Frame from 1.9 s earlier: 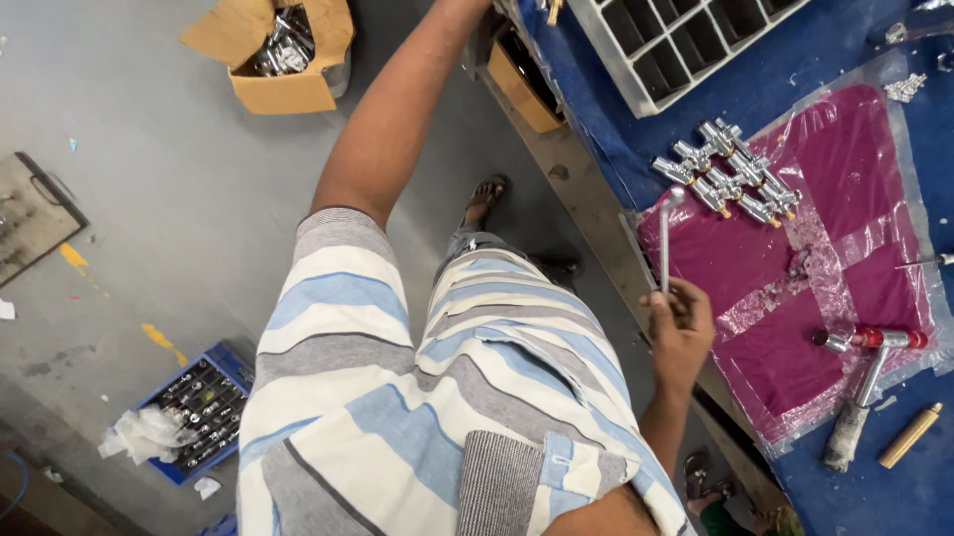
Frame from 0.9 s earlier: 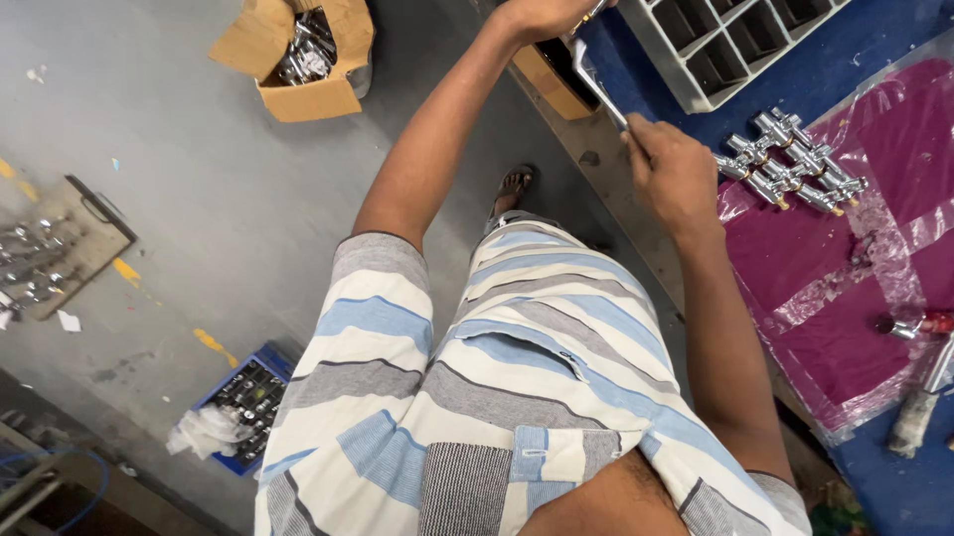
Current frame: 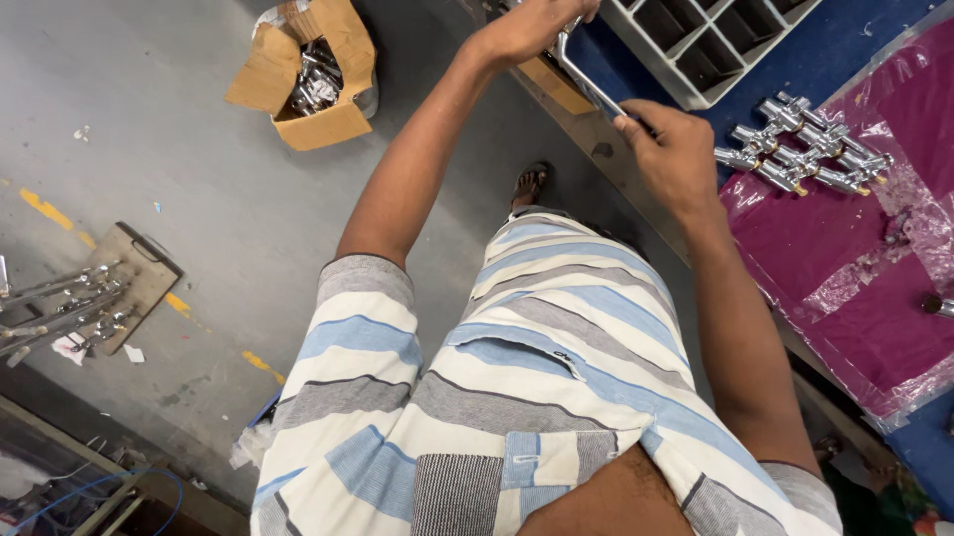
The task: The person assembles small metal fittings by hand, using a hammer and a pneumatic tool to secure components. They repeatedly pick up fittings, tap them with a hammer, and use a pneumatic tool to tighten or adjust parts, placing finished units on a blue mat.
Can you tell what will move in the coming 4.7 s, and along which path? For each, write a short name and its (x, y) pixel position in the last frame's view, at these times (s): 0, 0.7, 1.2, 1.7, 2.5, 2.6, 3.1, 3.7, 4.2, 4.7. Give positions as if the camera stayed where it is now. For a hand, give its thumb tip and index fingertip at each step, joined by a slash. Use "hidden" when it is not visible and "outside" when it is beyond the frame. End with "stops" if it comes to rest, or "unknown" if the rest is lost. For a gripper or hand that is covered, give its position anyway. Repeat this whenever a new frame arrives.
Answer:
silver offset ring wrench: (593, 89) (589, 82) (578, 150) (943, 217) (903, 275) stops
chrome valve body with brass stem: (572, 22) (591, 0) (566, 16) outside (856, 350) (867, 352) (920, 374) (929, 361) outside (877, 270)
chrome tap handle: (938, 305) (938, 305) (938, 305) (938, 305) (952, 374) outside outside outside outside (903, 317)
left hand: outside/(581, 27) (599, 6)/(580, 41) outside/(581, 7) outside (855, 367)/(866, 339) (866, 368)/(878, 342) (920, 393)/(931, 369) (928, 378)/(942, 358) outside (864, 309)/(899, 273)
right hand: (614, 118)/(619, 102) (603, 120)/(605, 98) (603, 168)/(606, 157) (875, 230)/(888, 221) (895, 353)/(910, 331) (908, 380)/(917, 355) (921, 419)/outside (896, 394)/(943, 378) (917, 382)/outside (945, 346)/outside

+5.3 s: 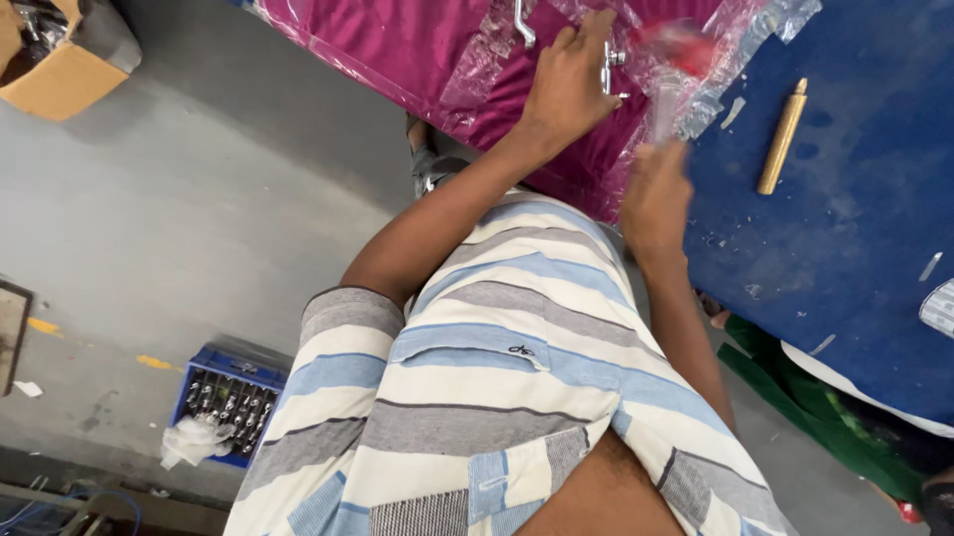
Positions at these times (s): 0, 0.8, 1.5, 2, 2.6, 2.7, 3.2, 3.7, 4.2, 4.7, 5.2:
chrome valve body with brass stem: (611, 57) (598, 58) (611, 60) (613, 57) (612, 59) (603, 46) outside outside (546, 120) (541, 119) (536, 118)
chrome tap handle: (608, 85) (592, 85) (608, 84) (608, 86) (608, 88) (610, 97) outside (565, 24) (560, 136) (540, 129) (553, 114)
red-headed hammer: (662, 113) (650, 112) (756, 129) (644, 107) (692, 110) (717, 111) (679, 115) stops
pneumatic screwdriver: hidden hidden hidden hidden hidden hidden outside (864, 6) (786, 172) (738, 128) (759, 178)
left hand: (616, 97)/(610, 7) (605, 112)/(598, 10) (609, 95)/(609, 8) (596, 84)/(608, 16) (610, 108)/(614, 31) (610, 120)/(616, 47) outside (567, 12)/outside (587, 151)/(556, 119) (558, 99)/(529, 105) (557, 120)/(559, 116)
right hand: (645, 144)/(653, 153) (628, 155)/(631, 168) (670, 143)/(670, 154) (647, 137)/(653, 150) (661, 152)/(665, 170) (681, 149)/(692, 162) outside outside (779, 148)/(801, 140) (710, 113)/(724, 109) (728, 151)/(742, 157)

